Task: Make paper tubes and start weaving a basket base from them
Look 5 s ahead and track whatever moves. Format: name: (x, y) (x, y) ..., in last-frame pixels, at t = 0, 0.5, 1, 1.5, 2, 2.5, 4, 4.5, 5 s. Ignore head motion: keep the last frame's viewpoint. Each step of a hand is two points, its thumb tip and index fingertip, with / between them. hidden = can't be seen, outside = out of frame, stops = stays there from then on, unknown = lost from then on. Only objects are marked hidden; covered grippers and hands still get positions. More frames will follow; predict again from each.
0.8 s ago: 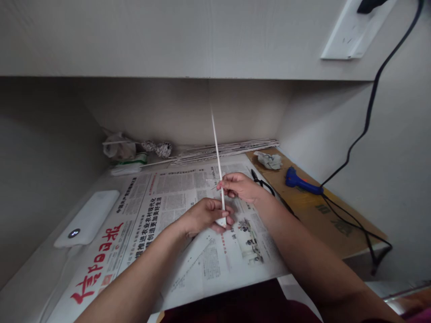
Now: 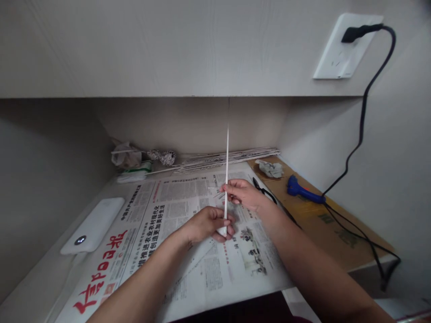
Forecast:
rolled newspaper tube: (227, 166) (230, 161) (227, 161) (233, 160) (232, 160) (235, 160) (232, 158) (233, 156) (230, 153)
left hand: (234, 222)/(235, 224) (233, 222)/(235, 225) (231, 222)/(234, 222) (230, 221)/(234, 223) (230, 223)/(234, 224) (230, 223)/(233, 224) (227, 222)/(231, 223) (225, 220)/(229, 221) (220, 213)/(216, 193)
right hand: (223, 187)/(222, 193) (224, 191)/(223, 194) (222, 192)/(225, 195) (225, 192)/(221, 194) (224, 190)/(222, 194) (223, 192)/(223, 194) (221, 199)/(221, 198) (218, 196)/(222, 197) (214, 208)/(215, 202)

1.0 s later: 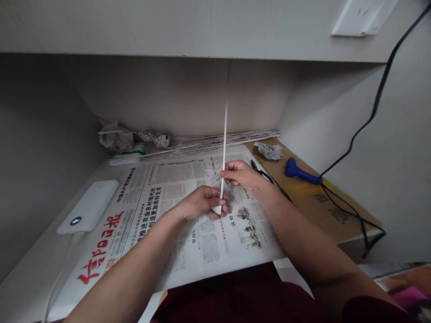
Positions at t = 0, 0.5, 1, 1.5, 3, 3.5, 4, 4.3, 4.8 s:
rolled newspaper tube: (225, 140) (232, 139) (230, 139) (234, 139) (230, 137) (232, 135) (229, 131) (231, 136) (207, 144)
left hand: (228, 202)/(231, 202) (228, 201)/(232, 203) (227, 203)/(231, 204) (227, 203)/(231, 204) (225, 202)/(229, 203) (222, 200)/(226, 201) (218, 194)/(213, 174) (205, 185)/(205, 183) (143, 188)/(148, 187)
right hand: (219, 173)/(222, 176) (222, 173)/(218, 175) (222, 171)/(219, 175) (221, 173)/(221, 175) (219, 180)/(219, 179) (216, 177)/(220, 178) (211, 189)/(212, 183) (208, 182)/(212, 179) (179, 215)/(185, 206)

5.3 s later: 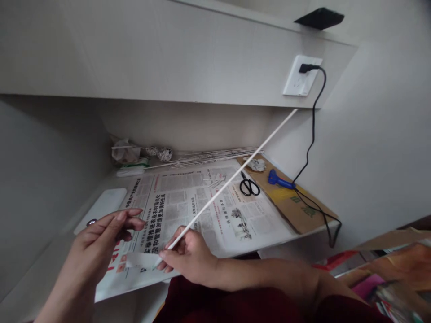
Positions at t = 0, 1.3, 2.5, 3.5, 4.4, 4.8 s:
rolled newspaper tube: (229, 182) (269, 227) (226, 227) (232, 226) stops
left hand: (129, 214)/(137, 213) (191, 178)/(193, 178) (190, 181)/(194, 182) (196, 184)/(198, 183) (198, 185)/(201, 184) (199, 186)/(202, 184)
right hand: (157, 254)/(170, 245) (202, 218)/(199, 216) (212, 210)/(210, 217) (209, 206)/(210, 210) stops

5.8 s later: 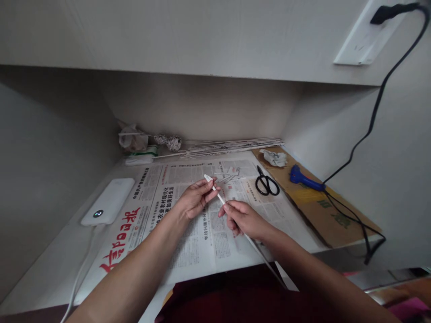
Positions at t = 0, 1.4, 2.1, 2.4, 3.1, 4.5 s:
rolled newspaper tube: (244, 231) (245, 236) (244, 237) (245, 237) (244, 236) (250, 239)
blue hot glue gun: (304, 179) (250, 195) (244, 197) (243, 202) (240, 201) (305, 181)
left hand: (212, 184)/(214, 180) (220, 188)/(219, 180) (221, 189)/(221, 181) (221, 189)/(221, 180) (221, 191)/(222, 181) (221, 192)/(220, 189)
right hand: (223, 205)/(221, 216) (252, 207)/(249, 199) (250, 207)/(245, 196) (259, 208)/(247, 196) (255, 208)/(244, 196) (308, 186)/(316, 173)

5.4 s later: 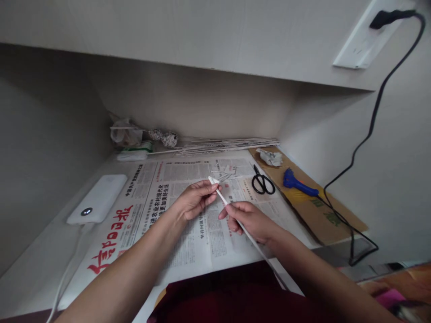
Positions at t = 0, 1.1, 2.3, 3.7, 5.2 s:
rolled newspaper tube: (247, 233) (251, 229) (254, 230) (259, 231) (246, 204)
left hand: (217, 188)/(218, 185) (217, 186)/(220, 181) (220, 189)/(220, 185) (218, 186)/(218, 186) (198, 170)/(203, 178)
right hand: (227, 206)/(223, 219) (229, 198)/(224, 204) (228, 196)/(220, 189) (228, 197)/(224, 197) (235, 204)/(234, 205)

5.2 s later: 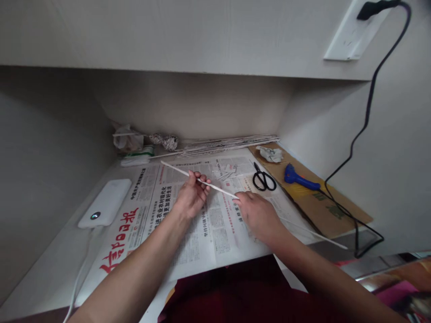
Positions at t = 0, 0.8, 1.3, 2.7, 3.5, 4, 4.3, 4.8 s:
rolled newspaper tube: (246, 201) (243, 202) (236, 205) (244, 219) (246, 219) (244, 212) (245, 214) (241, 212)
left hand: (197, 170)/(203, 178) (214, 177)/(218, 180) (222, 183)/(224, 186) (229, 197)/(229, 197) (228, 196)/(227, 197) (228, 195)/(227, 195) (231, 200)/(229, 200) (232, 201)/(230, 198)
right hand: (236, 201)/(235, 202) (235, 200)/(235, 204) (234, 202)/(230, 214) (230, 203)/(233, 216) (231, 209)/(234, 214) (235, 210)/(239, 215) (234, 210)/(238, 211) (234, 208)/(236, 218)

